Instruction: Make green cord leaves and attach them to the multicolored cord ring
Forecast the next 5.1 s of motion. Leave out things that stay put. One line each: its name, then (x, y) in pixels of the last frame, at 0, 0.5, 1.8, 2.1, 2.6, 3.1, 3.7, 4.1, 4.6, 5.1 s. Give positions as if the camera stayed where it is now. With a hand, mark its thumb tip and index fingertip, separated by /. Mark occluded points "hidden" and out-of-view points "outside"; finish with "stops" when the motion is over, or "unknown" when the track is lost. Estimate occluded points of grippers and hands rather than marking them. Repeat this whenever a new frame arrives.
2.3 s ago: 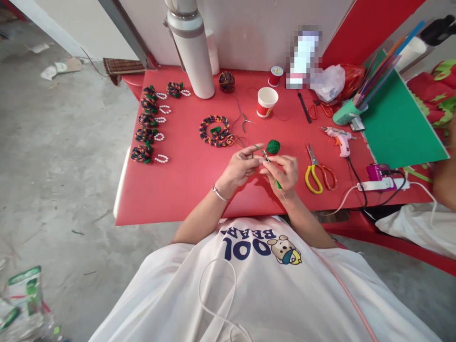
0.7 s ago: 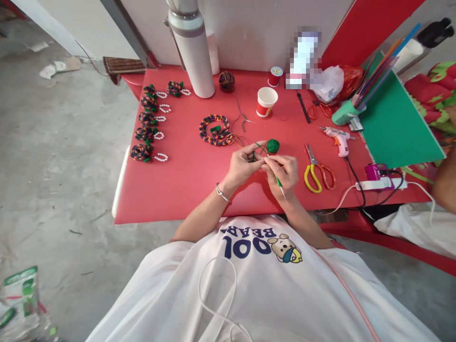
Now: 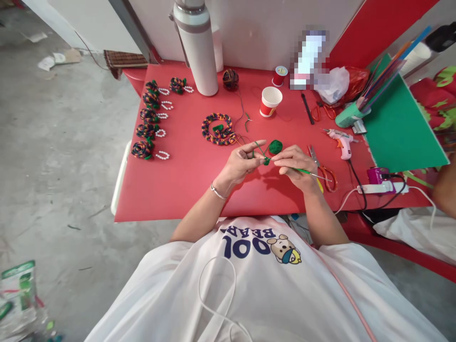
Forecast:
green-handled crochet hook: (300, 170) (299, 163) (291, 168) (285, 175) (296, 163) (301, 162) (300, 164) (299, 164) (299, 165) (290, 175)
right hand: (277, 172)/(272, 166) (285, 168)/(275, 165) (278, 166)/(273, 160) (269, 168)/(265, 161) (284, 164)/(276, 160) (285, 163)/(278, 162) (282, 161)/(276, 163) (282, 163)/(276, 164) (280, 163)/(275, 165) (268, 171)/(266, 166)

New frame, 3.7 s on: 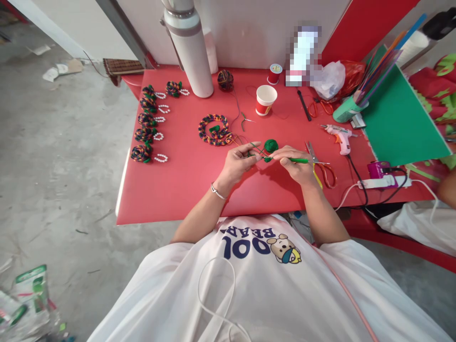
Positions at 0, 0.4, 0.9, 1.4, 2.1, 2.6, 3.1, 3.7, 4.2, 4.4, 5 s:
green-handled crochet hook: (296, 161) (295, 161) (294, 162) (286, 173) (298, 159) (286, 168) (277, 175) (297, 163) (302, 158) (283, 168) (283, 172)
right hand: (278, 159)/(272, 161) (278, 160)/(272, 162) (275, 161)/(271, 163) (265, 169)/(262, 164) (285, 161)/(275, 163) (266, 166)/(264, 162) (263, 166)/(262, 159) (276, 167)/(271, 162) (282, 164)/(273, 164) (265, 165)/(260, 161) (263, 170)/(259, 162)

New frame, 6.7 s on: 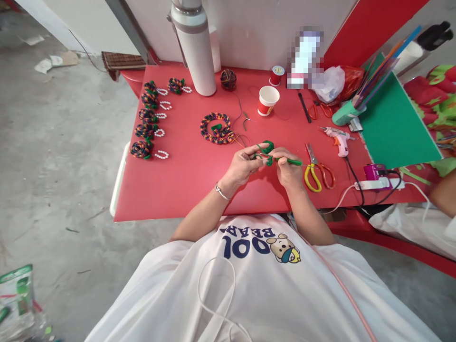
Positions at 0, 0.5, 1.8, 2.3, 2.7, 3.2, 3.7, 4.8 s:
green-handled crochet hook: (289, 161) (295, 159) (287, 174) (299, 166) (285, 167) (288, 174) (277, 175) (306, 163)
left hand: (272, 162)/(270, 145) (269, 161)/(269, 147) (269, 158)/(264, 143) (262, 161)/(265, 148) (266, 162)/(268, 147) (271, 165)/(268, 146) (268, 155)/(264, 139) (266, 160)/(267, 143)
right hand: (280, 161)/(272, 158) (284, 160)/(274, 160) (267, 168)/(264, 165) (278, 168)/(273, 166) (269, 165)/(264, 162) (265, 169)/(263, 164) (262, 167)/(261, 159) (281, 170)/(278, 163)

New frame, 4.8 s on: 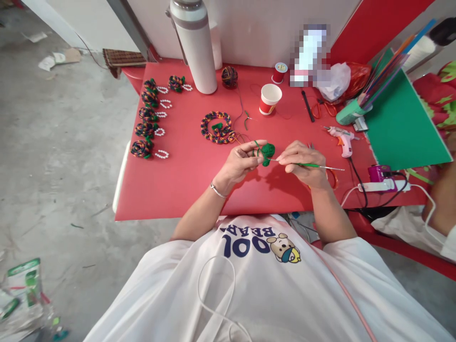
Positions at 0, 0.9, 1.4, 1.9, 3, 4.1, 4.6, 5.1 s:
green-handled crochet hook: (308, 165) (278, 177) (301, 166) (304, 159) (293, 164) (303, 159) (290, 171) (292, 170)
left hand: (266, 161)/(268, 143) (273, 158)/(268, 137) (270, 160)/(270, 139) (272, 164)/(273, 145) (272, 164)/(271, 141) (267, 170)/(276, 150) (273, 160)/(267, 141) (275, 161)/(269, 141)
right hand: (282, 171)/(279, 165) (265, 167)/(264, 159) (281, 170)/(277, 162) (288, 168)/(280, 164) (284, 164)/(277, 162) (292, 167)/(284, 164) (274, 165)/(269, 161) (276, 163)/(271, 160)

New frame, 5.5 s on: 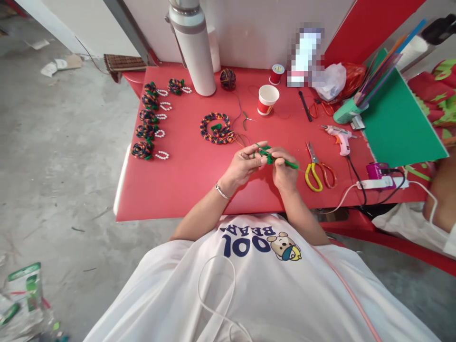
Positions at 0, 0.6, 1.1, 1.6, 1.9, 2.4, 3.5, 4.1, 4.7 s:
green-handled crochet hook: (286, 162) (296, 157) (298, 158) (279, 177) (281, 176) (302, 159) (283, 175) (313, 175) (322, 174)
green crocheted cord leaf: (269, 160) (270, 161) (268, 160) (264, 157) (265, 158) (269, 165) (271, 150) (279, 157) (278, 157)
left hand: (270, 160)/(269, 144) (269, 158)/(267, 145) (266, 156)/(264, 144) (265, 153)/(262, 142) (264, 157)/(264, 147) (266, 161)/(268, 151) (281, 151)/(271, 126) (284, 159)/(286, 136) (278, 158)/(283, 140)
right hand: (277, 162)/(269, 157) (286, 156)/(277, 158) (280, 158)/(274, 160) (261, 168)/(260, 163) (264, 172)/(263, 163) (286, 162)/(277, 164) (267, 160)/(267, 152) (284, 173)/(281, 160) (290, 177)/(287, 166)

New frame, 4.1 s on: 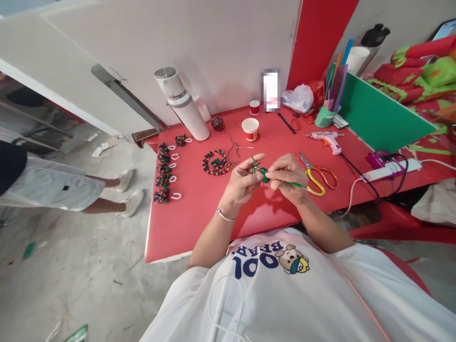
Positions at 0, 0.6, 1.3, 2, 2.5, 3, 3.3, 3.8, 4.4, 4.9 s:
green-handled crochet hook: (293, 183) (300, 181) (304, 180) (307, 176) (303, 170) (294, 180) (295, 179) (297, 174) (294, 186) (291, 183)
left hand: (265, 176)/(265, 156) (261, 176)/(264, 160) (268, 177)/(267, 158) (266, 184)/(272, 165) (263, 184)/(274, 168) (278, 181)/(273, 160) (272, 172)/(268, 160) (267, 169)/(265, 161) (266, 166)/(262, 159) (262, 173)/(262, 162)
right hand: (268, 187)/(263, 177) (275, 190)/(269, 181) (278, 188)/(271, 180) (282, 187)/(276, 183) (284, 177)/(277, 178) (275, 178)/(271, 174) (276, 176)/(272, 173) (281, 171)/(274, 172) (270, 180)/(268, 177) (270, 186)/(266, 178)

